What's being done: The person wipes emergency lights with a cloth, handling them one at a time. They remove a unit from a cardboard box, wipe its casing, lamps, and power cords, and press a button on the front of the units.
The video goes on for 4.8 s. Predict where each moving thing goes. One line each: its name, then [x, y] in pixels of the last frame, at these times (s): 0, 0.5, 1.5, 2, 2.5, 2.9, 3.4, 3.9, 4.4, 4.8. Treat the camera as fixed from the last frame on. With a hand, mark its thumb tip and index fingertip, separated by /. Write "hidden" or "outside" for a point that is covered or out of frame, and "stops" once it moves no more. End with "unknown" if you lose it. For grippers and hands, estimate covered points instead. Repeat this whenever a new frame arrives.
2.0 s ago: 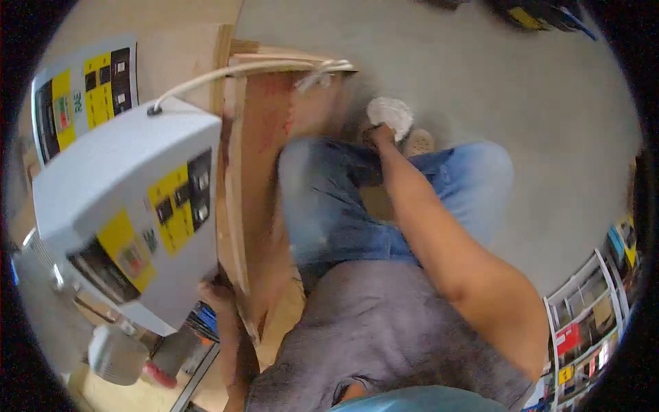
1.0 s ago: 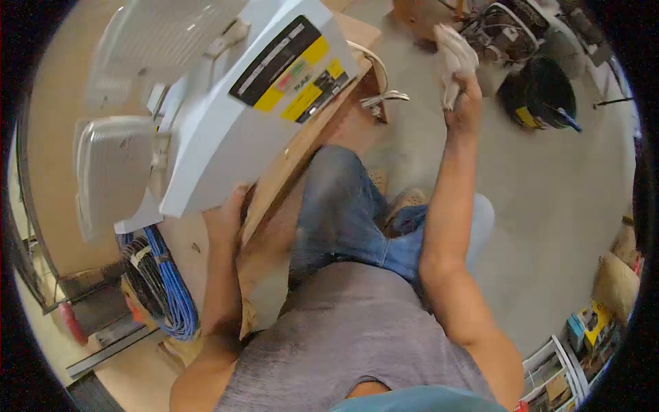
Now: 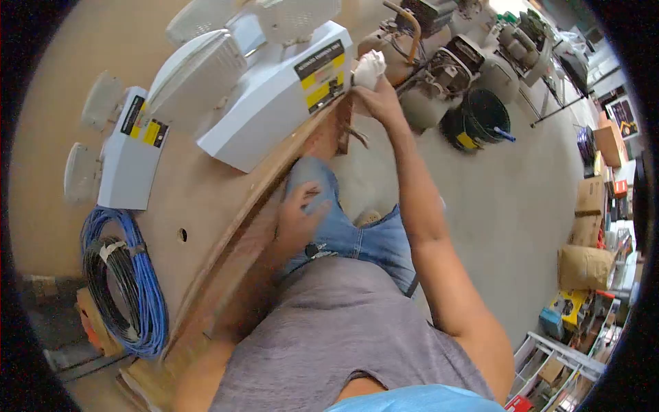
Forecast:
white cleaning cloth: [368, 70] [380, 78] [387, 145] [367, 141] [362, 74] [389, 136] [350, 138] [363, 110] [359, 104] [412, 97]
bundled white power cord: [355, 134] [379, 135] [387, 170] [371, 171] [347, 152] [355, 157] [351, 129] [348, 148] [338, 150] [348, 126]
left hand: [322, 204]/[314, 183] [361, 98]/[363, 96] [380, 175]/[385, 167] [382, 192]/[379, 205] [359, 189]/[357, 199] [369, 186]/[363, 186] [367, 166]/[362, 159] [353, 143]/[356, 135] [338, 120]/[355, 137] [341, 125]/[356, 132]
right hand: [356, 87]/[367, 74] [377, 98]/[374, 97] [393, 142]/[388, 133] [371, 130]/[364, 131] [367, 62]/[365, 69] [383, 148]/[381, 152] [372, 111]/[359, 125] [366, 114]/[362, 116] [363, 122]/[370, 110] [396, 98]/[405, 92]

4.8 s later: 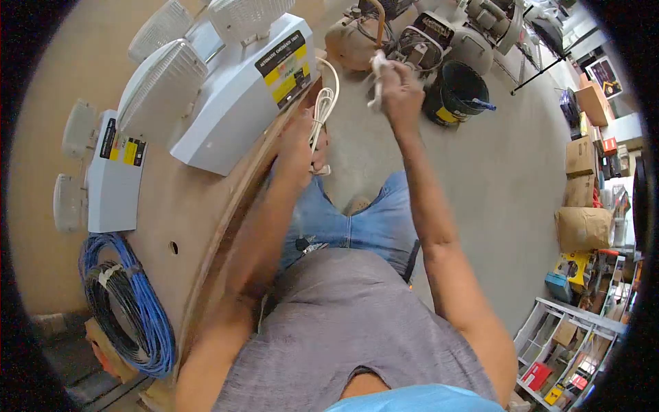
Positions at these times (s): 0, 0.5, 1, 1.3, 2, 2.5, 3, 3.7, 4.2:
white twin-lamp emergency light: [239, 98] [239, 98] [239, 98] [239, 98] [239, 98] [239, 98] [239, 98] [236, 97] [177, 153]
white cleaning cloth: [378, 76] [359, 116] [367, 116] [407, 95] [393, 82] [335, 47] [322, 123] [346, 93] [269, 78]
bundled white power cord: [321, 115] [336, 103] [350, 105] [348, 99] [335, 126] [342, 124] [309, 135] [318, 105] [245, 118]
left hand: [309, 114]/[325, 119] [323, 97]/[337, 94] [343, 95]/[354, 96] [350, 100]/[348, 104] [337, 135]/[329, 119] [335, 135]/[332, 122] [301, 146]/[301, 129] [219, 144]/[165, 121] [174, 202]/[132, 197]
right hand: [362, 80]/[370, 72] [375, 103]/[367, 101] [363, 112]/[358, 109] [405, 94]/[400, 95] [388, 75]/[383, 77] [342, 47]/[343, 52] [314, 124]/[307, 120] [337, 86]/[333, 85] [258, 81]/[257, 81]

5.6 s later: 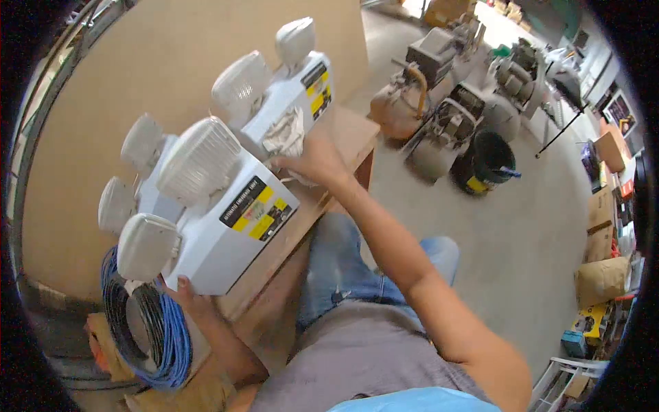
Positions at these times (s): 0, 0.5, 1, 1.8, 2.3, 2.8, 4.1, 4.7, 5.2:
white twin-lamp emergency light: [224, 229] [253, 216] [262, 199] [239, 209] stops
white cleaning cloth: [287, 137] [373, 105] [257, 183] [257, 202] [282, 185] [245, 223] [148, 241] [151, 199] [177, 176]
bundled white power cord: [274, 165] [343, 182] stops
left hand: [175, 275]/[165, 260] [215, 257]/[183, 247] [229, 247]/[190, 233] [221, 244]/[200, 230] [240, 246]/[196, 229] [237, 241]/[197, 226] [213, 218]/[166, 195] [211, 217]/[166, 196] [209, 215]/[169, 192]
right hand: [278, 163]/[298, 143] [382, 116]/[373, 113] [273, 215]/[260, 189] [269, 234]/[252, 218] [297, 206]/[284, 183] [274, 235]/[255, 214] [181, 257]/[161, 239] [181, 215]/[164, 197] [194, 183]/[184, 164]

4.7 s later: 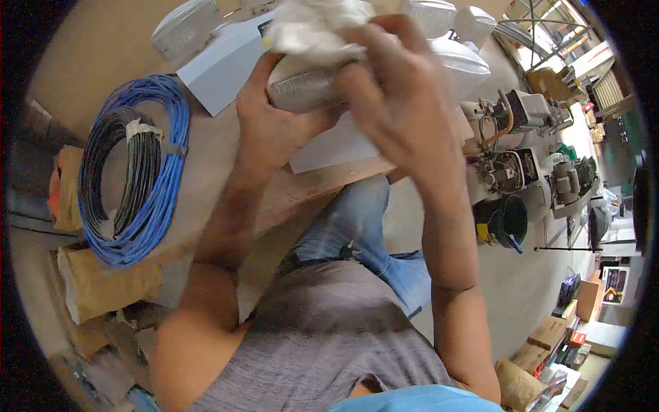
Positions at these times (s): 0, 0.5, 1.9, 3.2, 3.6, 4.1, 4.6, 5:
white twin-lamp emergency light: [355, 129] [355, 129] [355, 129] [388, 124] [361, 118] [375, 118] [369, 118] [360, 124]
white cleaning cloth: [317, 28] [365, 35] [366, 42] [357, 131] [411, 140] [336, 166] [332, 136] [417, 137]
left hand: [343, 103]/[303, 43] [351, 99]/[314, 41] [305, 67]/[312, 37] [266, 84]/[264, 60] [274, 117]/[242, 81] [311, 134]/[270, 91] [256, 109]/[274, 100] [222, 131]/[232, 114]
right hand: [346, 74]/[336, 40] [389, 59]/[381, 32] [351, 54]/[368, 39] [334, 159]/[333, 134] [389, 161]/[396, 147] [334, 180]/[331, 166] [340, 164]/[336, 140] [401, 154]/[409, 136]

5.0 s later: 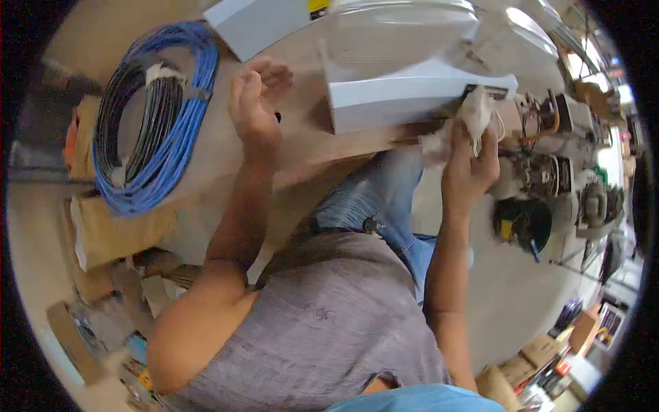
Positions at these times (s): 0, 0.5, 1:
white cleaning cloth: [474, 116] [272, 153] [345, 65]
left hand: [250, 75]/[263, 59] [288, 136]/[291, 105] [350, 65]/[347, 38]
right hand: [453, 131]/[465, 113] [323, 140]/[333, 115] [554, 75]/[526, 59]

